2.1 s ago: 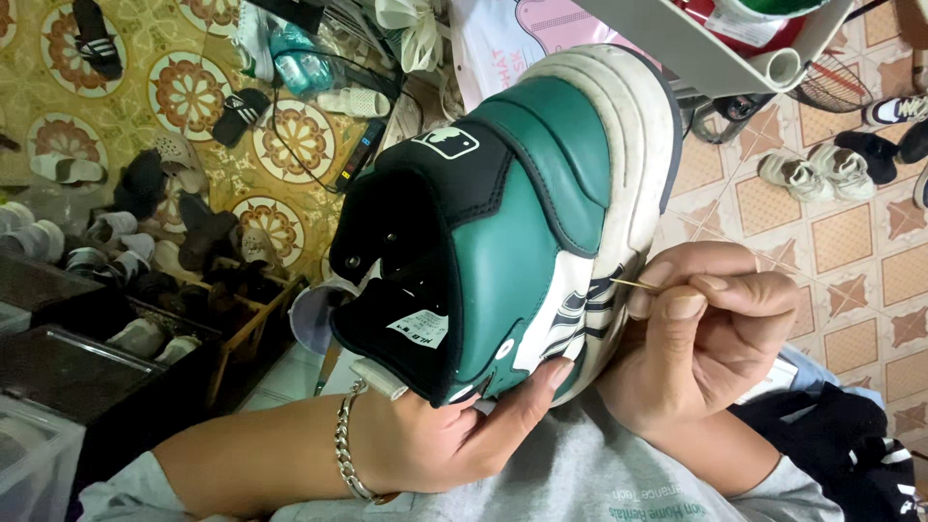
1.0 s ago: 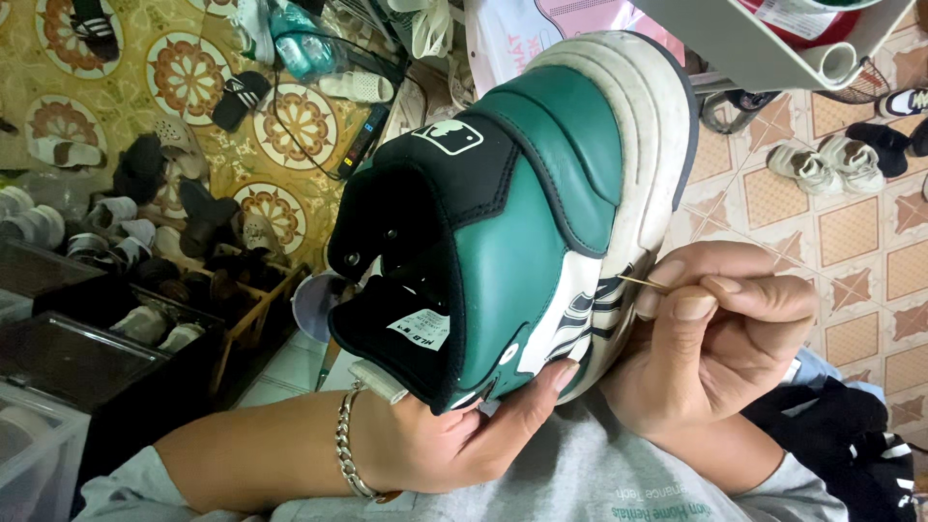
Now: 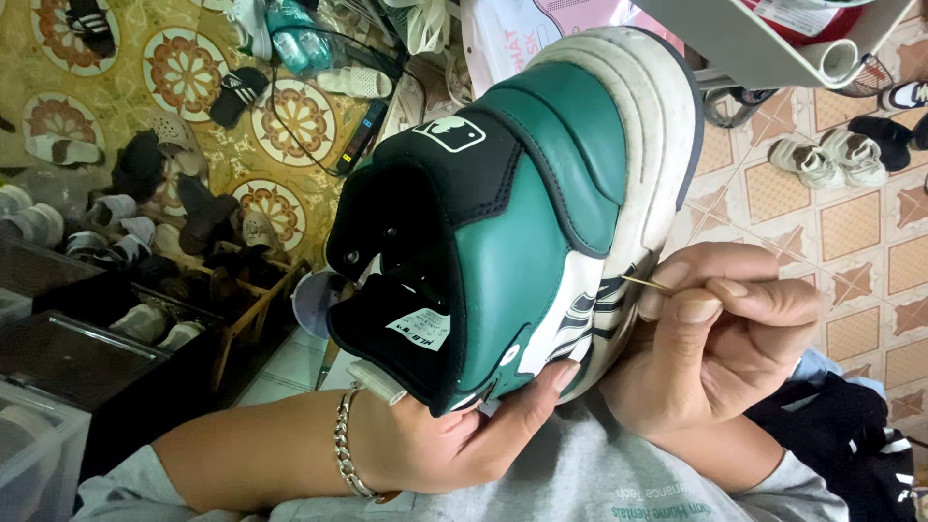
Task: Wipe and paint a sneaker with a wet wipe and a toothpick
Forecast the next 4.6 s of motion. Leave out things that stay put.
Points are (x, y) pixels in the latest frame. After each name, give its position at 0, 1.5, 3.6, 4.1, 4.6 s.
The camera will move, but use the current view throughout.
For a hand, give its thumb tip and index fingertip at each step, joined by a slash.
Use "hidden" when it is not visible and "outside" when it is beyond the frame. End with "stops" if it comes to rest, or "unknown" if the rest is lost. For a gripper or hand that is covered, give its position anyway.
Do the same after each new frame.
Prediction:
green and white sneaker: (512, 225) (509, 223) (577, 204) (574, 249) (266, 241)
left hand: (555, 392)/(565, 360) (545, 387)/(562, 351) (527, 201)/(494, 254) (538, 231)/(533, 250) (325, 178)/(317, 234)

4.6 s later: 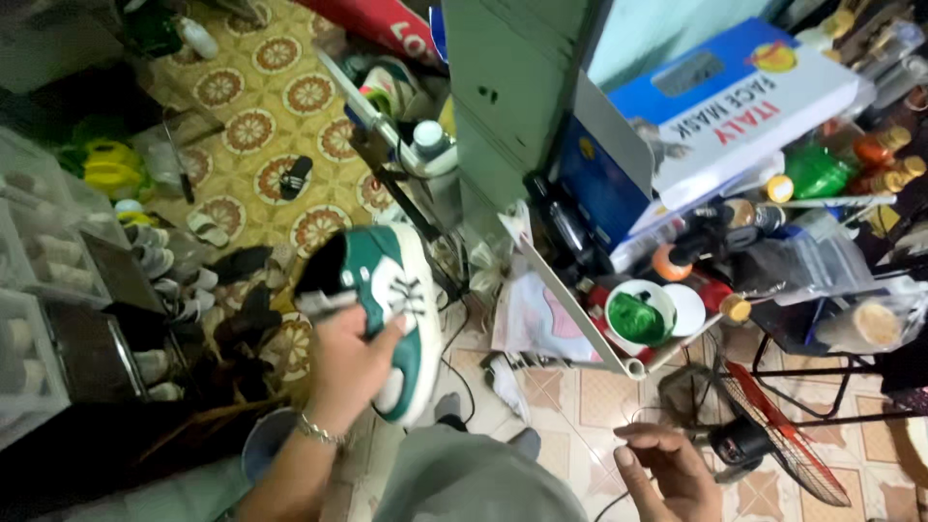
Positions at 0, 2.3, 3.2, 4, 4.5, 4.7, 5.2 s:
green and white sneaker: (383, 316) hidden (399, 137) stops
white squeeze bottle with black cap: hidden (844, 319) (732, 440) (745, 356) (728, 351) (725, 349) (741, 348)
left hand: (402, 317)/(378, 342) (544, 439)/(535, 430) (727, 491)/(696, 384) (586, 461)/(599, 447) (569, 449)/(581, 442) stops
right hand: (619, 451)/(628, 445) (867, 322)/(865, 317) (799, 468)/(715, 412) (726, 379)/(758, 328) (714, 373)/(740, 325) (717, 372)/(737, 323) (721, 373)/(758, 324)

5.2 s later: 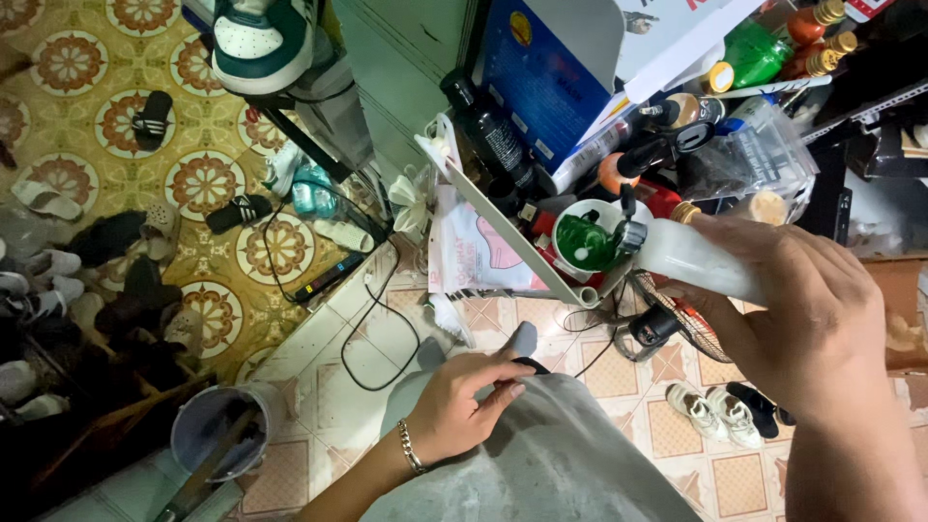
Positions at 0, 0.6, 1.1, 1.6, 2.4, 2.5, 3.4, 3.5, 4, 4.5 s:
white squeeze bottle with black cap: (693, 257) (868, 268) (739, 230) hidden hidden hidden hidden hidden hidden hidden
small white cup of green paint: (589, 238) (589, 238) (589, 238) (589, 238) (589, 238) (589, 238) (589, 238) (589, 238) (590, 230) (611, 259)
thin red paintbrush: hidden hidden hidden hidden hidden hidden (763, 237) (799, 231) (824, 287) (801, 306)
left hand: (521, 385)/(531, 374) (559, 376)/(568, 357) (696, 309)/(692, 300) (670, 304)/(663, 284) (669, 303)/(660, 288) (669, 307)/(657, 294) (654, 260)/(576, 205) (646, 255)/(573, 195) (624, 253)/(570, 192) (625, 282)/(600, 244)
right hand: (674, 285)/(710, 228) (863, 276)/(883, 238) (722, 231)/(733, 239) (684, 213)/(696, 214) (674, 224)/(684, 228) (671, 227)/(680, 228) (734, 233)/(738, 232) (774, 227)/(790, 227) (863, 279)/(884, 284) (743, 296)/(786, 299)

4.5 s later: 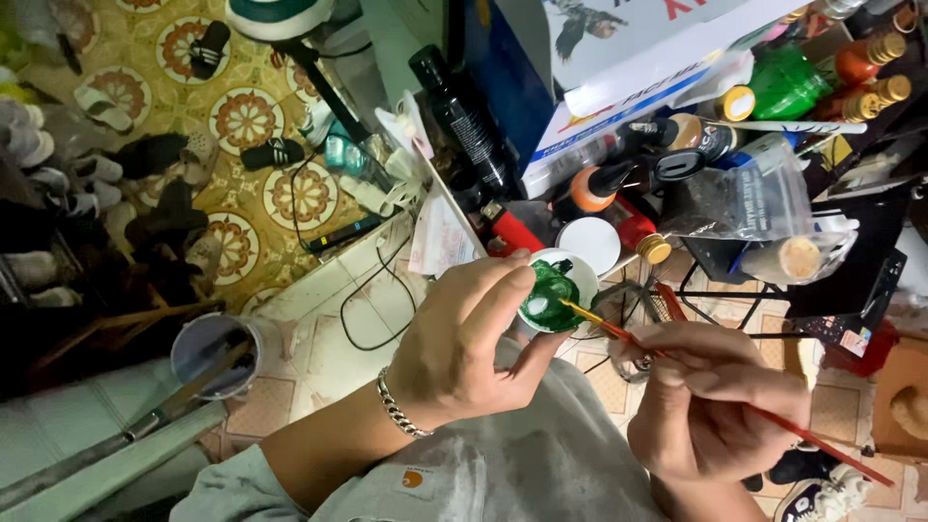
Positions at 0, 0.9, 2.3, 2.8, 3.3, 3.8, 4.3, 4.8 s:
small white cup of green paint: (555, 291) (573, 312) (573, 330) (571, 329) (571, 333) (565, 328) stops
thin red paintbrush: (725, 393) (745, 376) (723, 397) (723, 392) (719, 406) (739, 404) (738, 412) (731, 422)
left hand: (560, 320)/(519, 278) (580, 347)/(548, 311) (580, 360)/(544, 325) (578, 360)/(539, 325) (583, 366)/(536, 319) (571, 358)/(529, 318) (570, 356)/(527, 323) (567, 356)/(536, 321)
right hand: (668, 367)/(715, 381) (685, 361)/(734, 380) (679, 392)/(708, 403) (674, 386)/(714, 398) (670, 402)/(701, 414) (691, 404)/(749, 416) (732, 401)/(733, 432) (672, 407)/(698, 424)

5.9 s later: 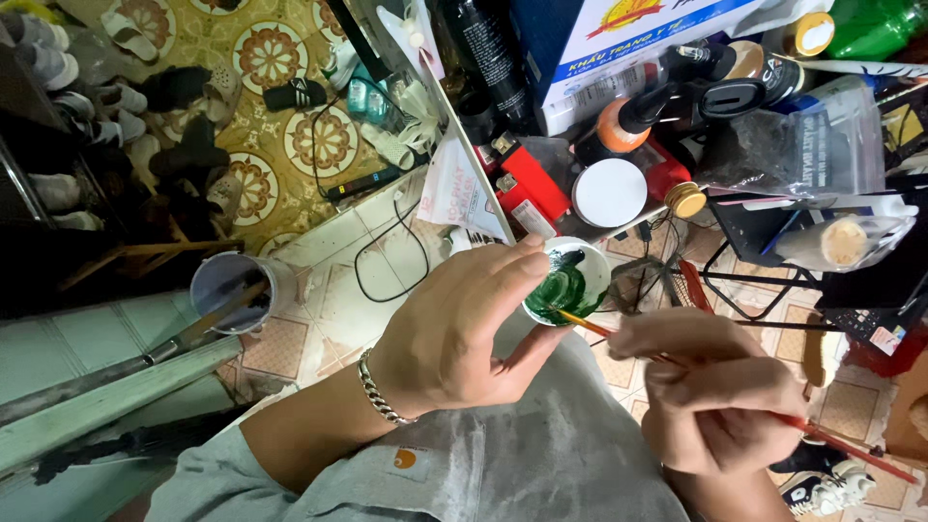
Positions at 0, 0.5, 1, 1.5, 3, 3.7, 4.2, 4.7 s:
small white cup of green paint: (566, 281) (570, 285) (570, 285) (567, 283) (568, 259) (566, 273) stops
thin red paintbrush: (732, 393) (720, 394) (749, 391) (735, 393) (743, 364) (738, 367) (745, 372) (754, 381)
left hand: (564, 313)/(531, 268) (573, 320)/(536, 273) (573, 320)/(534, 273) (571, 317)/(534, 270) (565, 285)/(557, 279) (567, 307)/(537, 257) stops
right hand: (668, 373)/(687, 394) (673, 383)/(701, 405) (692, 379)/(729, 402) (675, 378)/(695, 403) (678, 346)/(713, 367) (669, 350)/(697, 367) (683, 349)/(709, 372) (682, 356)/(700, 380)

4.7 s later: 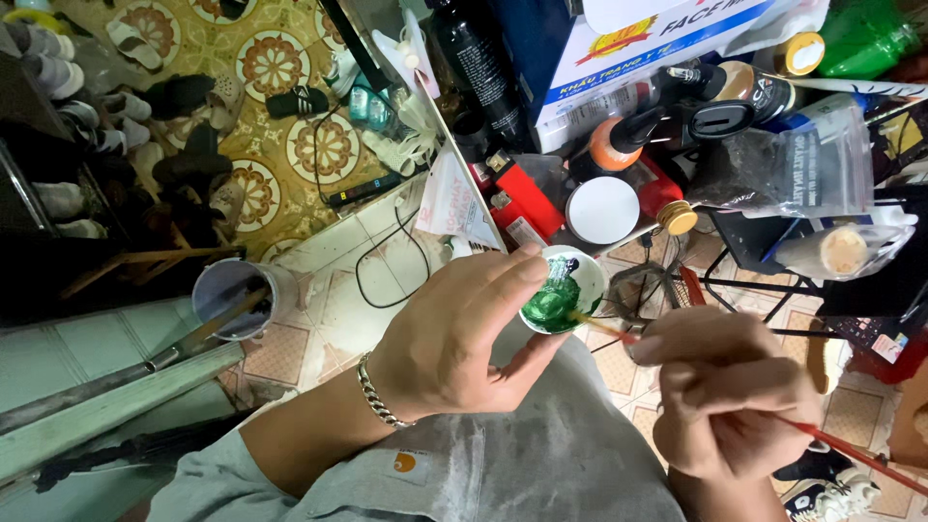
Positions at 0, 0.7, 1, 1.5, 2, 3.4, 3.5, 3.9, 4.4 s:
thin red paintbrush: (747, 399) (717, 407) (707, 406) (707, 406) (732, 401) (734, 429) (748, 409) (753, 406) (748, 388)
left hand: (564, 320)/(528, 274) (561, 323)/(541, 289) (563, 327)/(532, 284) (564, 328)/(532, 283) (569, 338)/(537, 282) (547, 317)/(554, 325) (547, 324)/(552, 323) (558, 326)/(565, 329) (563, 326)/(567, 333)
right hand: (676, 373)/(694, 396) (663, 386)/(672, 404) (652, 394)/(662, 408) (655, 397)/(661, 408) (675, 388)/(696, 405) (649, 388)/(661, 414) (674, 378)/(704, 401) (661, 363)/(708, 382) (662, 347)/(700, 364)

